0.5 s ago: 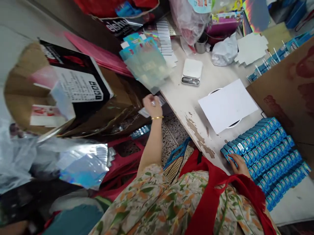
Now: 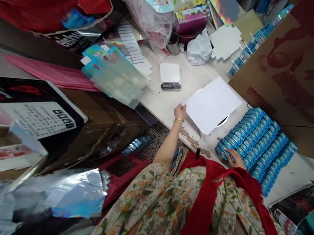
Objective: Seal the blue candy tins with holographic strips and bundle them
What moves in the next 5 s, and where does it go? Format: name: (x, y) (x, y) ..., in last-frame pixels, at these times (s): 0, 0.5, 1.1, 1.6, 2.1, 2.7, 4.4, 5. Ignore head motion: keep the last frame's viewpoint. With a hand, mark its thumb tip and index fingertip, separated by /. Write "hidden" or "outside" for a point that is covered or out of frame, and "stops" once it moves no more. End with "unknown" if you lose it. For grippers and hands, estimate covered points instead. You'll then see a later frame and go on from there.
holographic sticker sheet with white back: (212, 104) (213, 104) (212, 105) (241, 127) (276, 173) (257, 157) (254, 173) (243, 145)
left hand: (185, 105)/(185, 108) (184, 98)/(179, 105) (185, 102)/(185, 102) (235, 109)/(229, 104) (269, 141)/(267, 123) (277, 142)/(261, 125) (250, 128)/(247, 126) (245, 119)/(246, 116)
right hand: (225, 154)/(223, 151) (219, 146)/(218, 140) (204, 140)/(206, 131) (246, 133)/(240, 134) (294, 166)/(276, 160) (266, 137)/(263, 125) (305, 184)/(291, 178) (270, 135)/(271, 141)

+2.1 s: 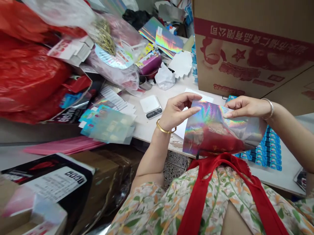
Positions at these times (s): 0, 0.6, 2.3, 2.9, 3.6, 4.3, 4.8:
holographic sticker sheet with white back: (221, 129) (213, 127) (235, 145) (234, 129) (240, 130) (237, 127) (235, 126)
holographic strip: hidden hidden hidden hidden hidden (257, 117) (271, 121)
left hand: (203, 110)/(201, 99) (214, 108)/(207, 103) (212, 111)/(209, 110) (223, 107)/(223, 104) (250, 112)/(250, 113) (256, 121)/(254, 123) (267, 119)/(261, 120)
right hand: (224, 117)/(226, 121) (215, 110)/(212, 103) (267, 130)/(266, 133) (249, 110)/(254, 114) (257, 108)/(254, 116) (254, 107)/(249, 115) (274, 121)/(265, 124)

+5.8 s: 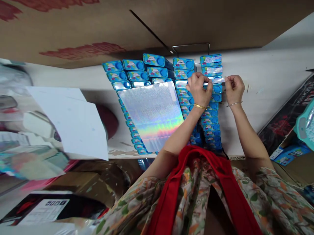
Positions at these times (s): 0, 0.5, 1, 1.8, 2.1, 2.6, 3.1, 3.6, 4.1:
holographic sticker sheet with white back: (153, 114) (153, 114) (161, 120) (157, 117) (155, 117) (155, 117) (155, 117) (161, 120) (163, 119)
holographic strip: hidden hidden hidden (167, 113) (180, 103) (218, 89) (217, 89) (213, 88) (213, 88)
left hand: (211, 78)/(208, 81) (210, 77)/(204, 73) (166, 84)/(164, 84) (167, 111)/(166, 114) (174, 96)/(171, 103) (210, 88)/(208, 92) (214, 86)/(209, 85) (163, 82)/(163, 80) (167, 91)/(168, 90)
right hand: (225, 75)/(224, 81) (224, 75)/(224, 74) (165, 82)/(172, 82) (165, 81)/(171, 79) (191, 101)/(192, 104) (225, 86)/(228, 92) (222, 86)/(222, 87) (174, 84)/(177, 81) (162, 79)/(171, 80)

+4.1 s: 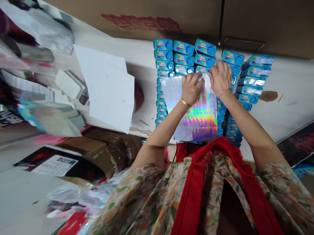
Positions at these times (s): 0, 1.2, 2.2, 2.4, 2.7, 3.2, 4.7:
holographic strip: (205, 78) (253, 100) (249, 99) stops
holographic strip: hidden hidden hidden hidden hidden (196, 80) (250, 110)
left hand: (205, 83)/(204, 82) (245, 97)/(241, 99) (201, 75)/(197, 71) (200, 75)/(197, 75) (201, 79)/(197, 80) (201, 79)/(194, 78) (242, 106)/(237, 108)
right hand: (206, 70)/(209, 73) (258, 99)/(257, 104) (214, 85)/(210, 80) (201, 81)/(199, 78) (202, 82)/(200, 79) (198, 74)/(200, 75) (259, 110)/(263, 101)

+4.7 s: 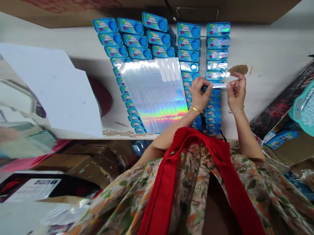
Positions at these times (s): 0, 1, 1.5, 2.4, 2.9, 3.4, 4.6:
holographic sticker sheet with white back: (155, 93) (155, 93) (155, 93) (160, 98) (169, 103) (160, 97) (160, 97)
holographic strip: hidden hidden hidden hidden (160, 82) (174, 94) (215, 90)
left hand: (212, 83)/(209, 87) (210, 84)/(207, 79) (209, 82)/(216, 76) (157, 62)/(156, 64) (165, 88)/(168, 90) (170, 89)/(166, 94) (208, 86)/(205, 84)
right hand: (227, 84)/(231, 75) (222, 90)/(218, 86) unknown

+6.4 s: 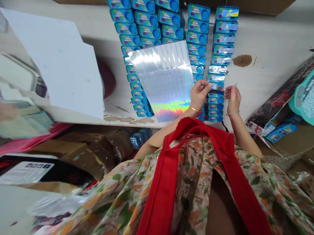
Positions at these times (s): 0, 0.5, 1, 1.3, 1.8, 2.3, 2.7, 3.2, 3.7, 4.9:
holographic sticker sheet with white back: (164, 80) (164, 80) (164, 80) (164, 80) (169, 85) (171, 84) (173, 85) (164, 82) stops
holographic strip: hidden hidden hidden hidden hidden (158, 53) (152, 60) (186, 87) (216, 97) (218, 94)
left hand: (212, 83)/(208, 86) (214, 85)/(212, 87) (212, 88)/(210, 82) (200, 75)/(200, 72) (158, 47)/(160, 50) (160, 60)/(165, 59) (145, 52)/(147, 59) (179, 80)/(175, 86) (215, 93)/(209, 95) (201, 79)/(198, 76)
right hand: (235, 84)/(225, 90) (227, 85)/(226, 91) (224, 88)/(221, 88) (225, 81)/(226, 75) (155, 43)/(160, 49) (156, 42)/(161, 48) (154, 41)/(161, 46) (189, 85)/(192, 89) (232, 97)/(219, 100) (230, 82)/(233, 79)

